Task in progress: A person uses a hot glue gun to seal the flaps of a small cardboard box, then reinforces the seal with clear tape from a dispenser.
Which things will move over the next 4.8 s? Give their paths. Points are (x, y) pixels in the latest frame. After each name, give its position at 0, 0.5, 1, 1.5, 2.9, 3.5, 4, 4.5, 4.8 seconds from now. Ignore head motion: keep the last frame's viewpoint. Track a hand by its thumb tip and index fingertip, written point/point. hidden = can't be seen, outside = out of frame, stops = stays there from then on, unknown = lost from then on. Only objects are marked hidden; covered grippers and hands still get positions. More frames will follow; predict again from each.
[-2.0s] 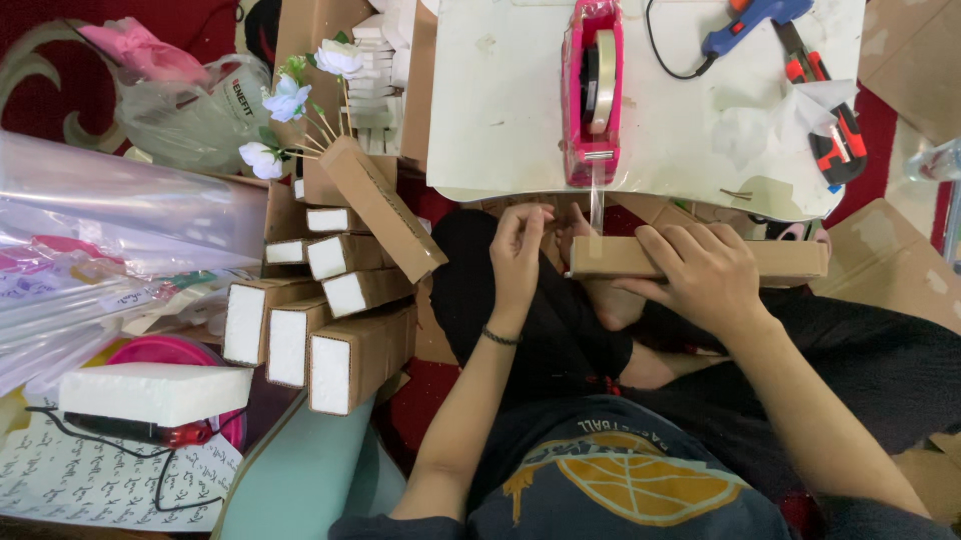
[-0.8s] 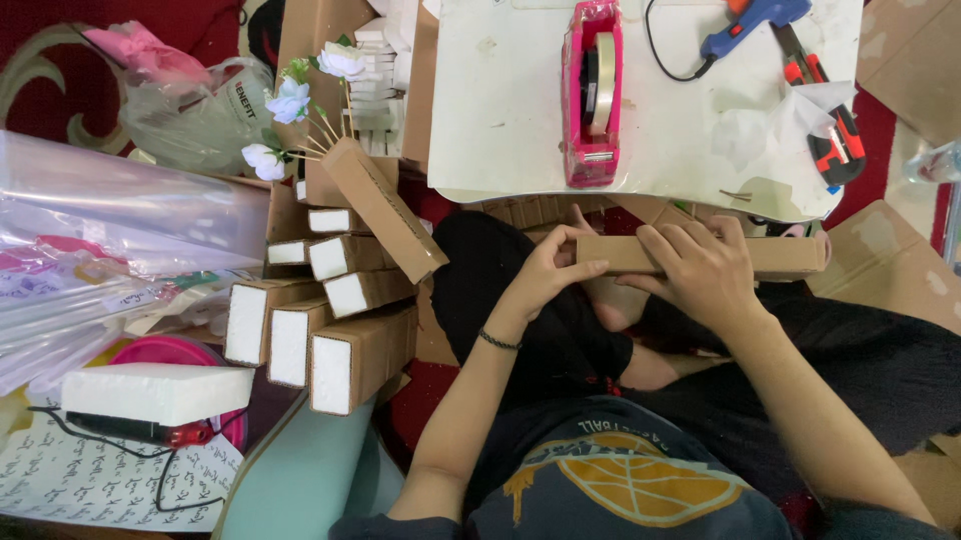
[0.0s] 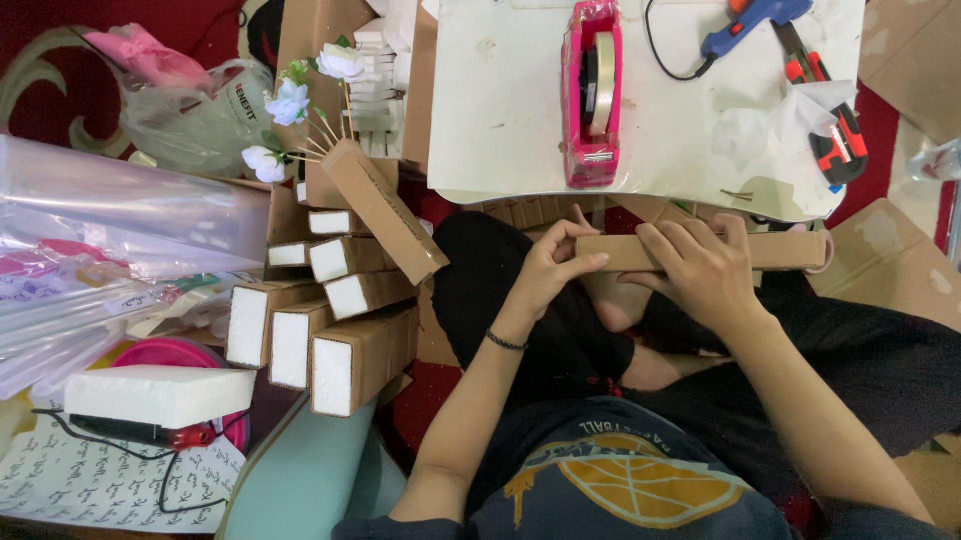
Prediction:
long brown cardboard box: (700, 252) (704, 250) (709, 243) (712, 239) (697, 207) (696, 205) (700, 205) (706, 197) (711, 191)
strip of clear tape: hidden hidden (600, 204) (601, 195) (588, 177) (592, 164) stops
left hand: (609, 258)/(598, 234) (612, 247)/(601, 232) (609, 242)/(598, 216) (601, 229)/(592, 203) (585, 194)/(586, 195) (586, 190)/(588, 199) (592, 186)/(587, 192) (598, 184)/(593, 193) (595, 185)/(595, 196)
right hand: (625, 262)/(644, 231) (629, 261)/(646, 229) (639, 258)/(646, 225) (647, 241)/(642, 222) (585, 129)/(588, 33) (603, 134)/(612, 138) (589, 147)/(597, 144) (593, 144)/(606, 147) (594, 144)/(606, 148)

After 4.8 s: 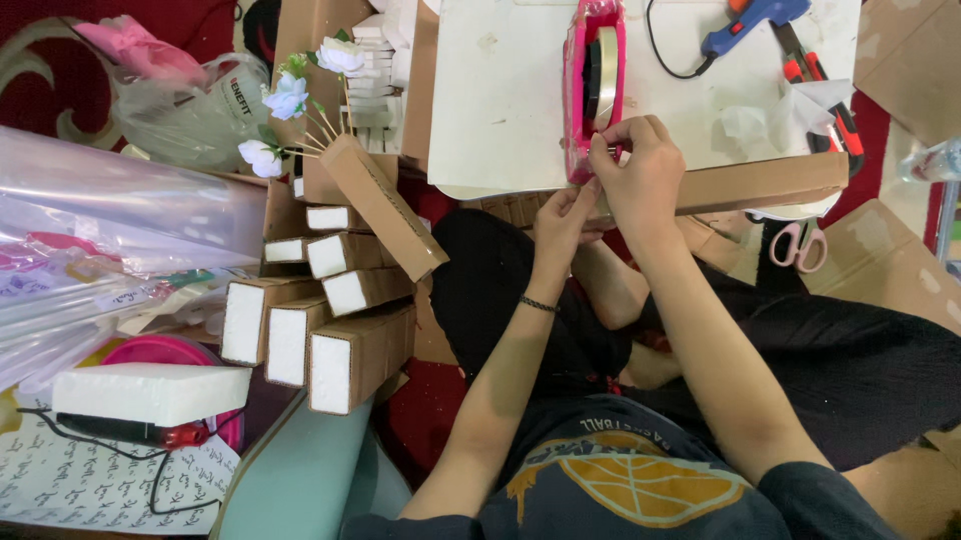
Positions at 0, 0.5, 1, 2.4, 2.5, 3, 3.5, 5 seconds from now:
long brown cardboard box: (713, 189) (714, 187) (707, 231) (675, 273) (676, 275) (676, 271) (684, 254) (699, 244)
strip of clear tape: (596, 165) (595, 165) (598, 183) (601, 241) stops
left hand: (598, 183)/(597, 194) (596, 187)/(595, 200) (593, 219)/(586, 206) (596, 247)/(587, 223) (599, 250)/(588, 222) (604, 260)/(594, 219) (607, 263)/(597, 195) (609, 262)/(601, 214)
right hand: (598, 142)/(610, 145) (597, 140)/(610, 145) (600, 134)/(614, 137) (600, 234)/(607, 225) (607, 229)/(612, 224) (606, 227)/(609, 226) (607, 230)/(614, 227) (605, 239)/(626, 206)

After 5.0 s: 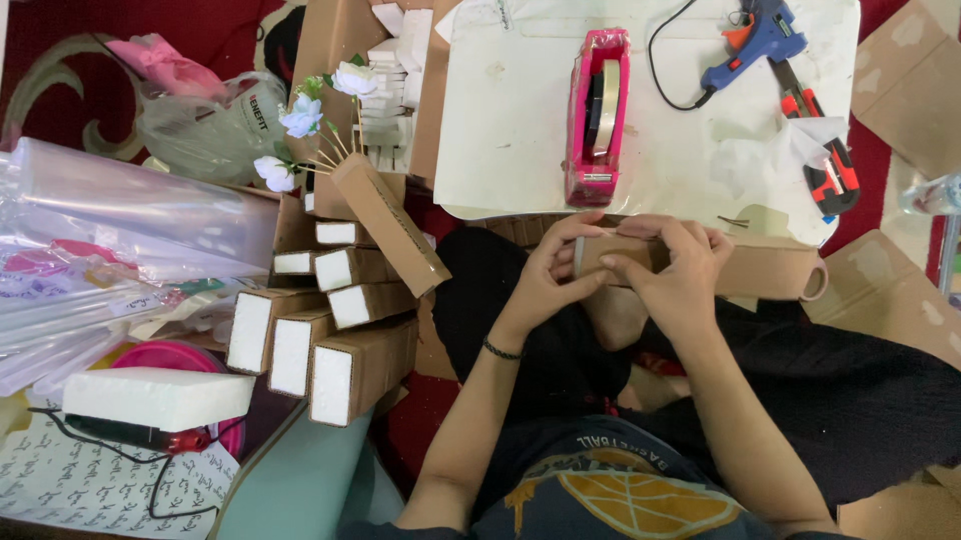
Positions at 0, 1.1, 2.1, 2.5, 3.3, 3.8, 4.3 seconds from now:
long brown cardboard box: (697, 266) (611, 271) (626, 238) (629, 248) (632, 225) (643, 212) (635, 219)
strip of clear tape: hidden hidden hidden hidden (597, 168) (606, 204) (612, 210)
left hand: (608, 280)/(601, 233) (563, 277)/(546, 212) (601, 268)/(577, 204) (571, 268)/(565, 214) (596, 249)/(582, 203) (605, 239)/(579, 202) (599, 245)/(577, 205)
right hand: (604, 258)/(626, 226) (648, 273)/(658, 300) (649, 264)/(657, 218) (630, 175)/(637, 174) (598, 165)/(610, 167) (615, 219)/(620, 219) (618, 246)/(622, 246)

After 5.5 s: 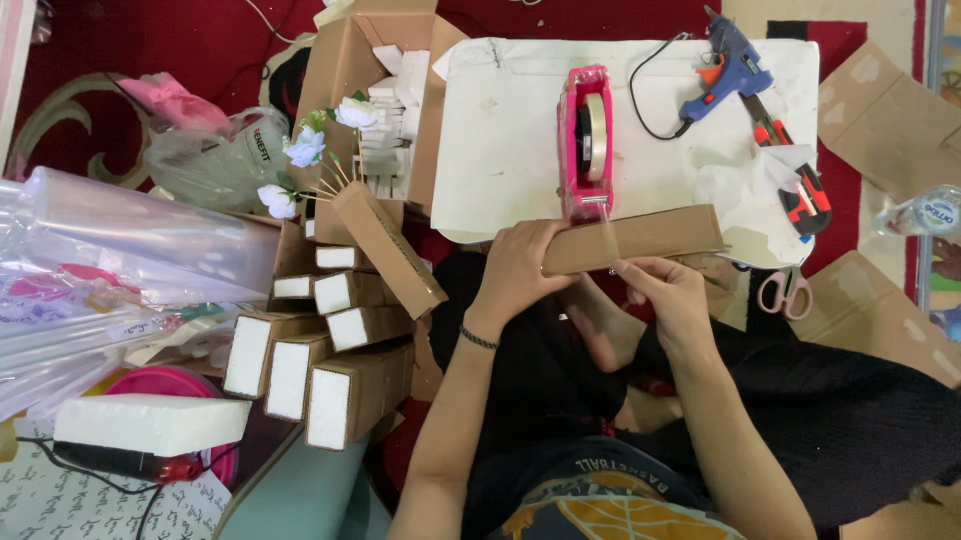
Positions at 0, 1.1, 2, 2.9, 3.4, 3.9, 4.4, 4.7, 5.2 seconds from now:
strip of clear tape: (610, 237) (610, 253) (607, 253) (612, 254) (610, 257) (630, 244) (614, 252) (611, 255) (602, 254)
left hand: (579, 278)/(570, 227) (574, 274)/(555, 229) (572, 275)/(560, 225) (589, 263)/(587, 229) (606, 282)/(600, 242) (573, 254)/(608, 237) (589, 267)/(609, 246) (586, 259)/(608, 245) (586, 251)/(583, 229)
right hand: (622, 263)/(621, 263) (624, 263)/(625, 262) (619, 263)/(620, 262) (619, 262)/(619, 263) (613, 258)/(610, 257) (639, 251)/(636, 251) (619, 265)/(617, 261) (635, 268)/(620, 269) (616, 269)/(622, 289)

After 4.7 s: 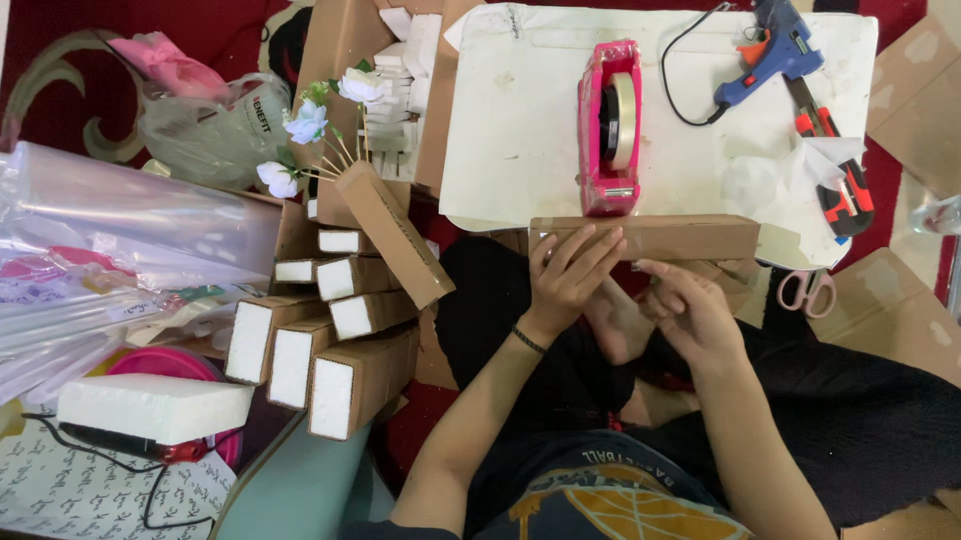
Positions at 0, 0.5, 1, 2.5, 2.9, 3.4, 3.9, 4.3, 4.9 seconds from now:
strip of clear tape: (632, 252) (623, 250) (626, 247) (634, 226) (634, 234) (630, 241) stops
left hand: (606, 257)/(631, 243) (608, 249)/(605, 226) (611, 255)/(611, 227) (608, 256)/(616, 233) (602, 242)/(620, 226) (599, 240)/(622, 229) (579, 234)/(620, 226) (571, 238)/(548, 205) (602, 243)/(583, 225)
right hand: (657, 267)/(641, 267) (636, 267)/(642, 288) (632, 261)/(626, 269) (670, 288)/(675, 298) (758, 245)/(748, 213) (761, 250)/(730, 225) (764, 237)/(737, 220) (729, 233)/(733, 211) (732, 238)/(729, 223)

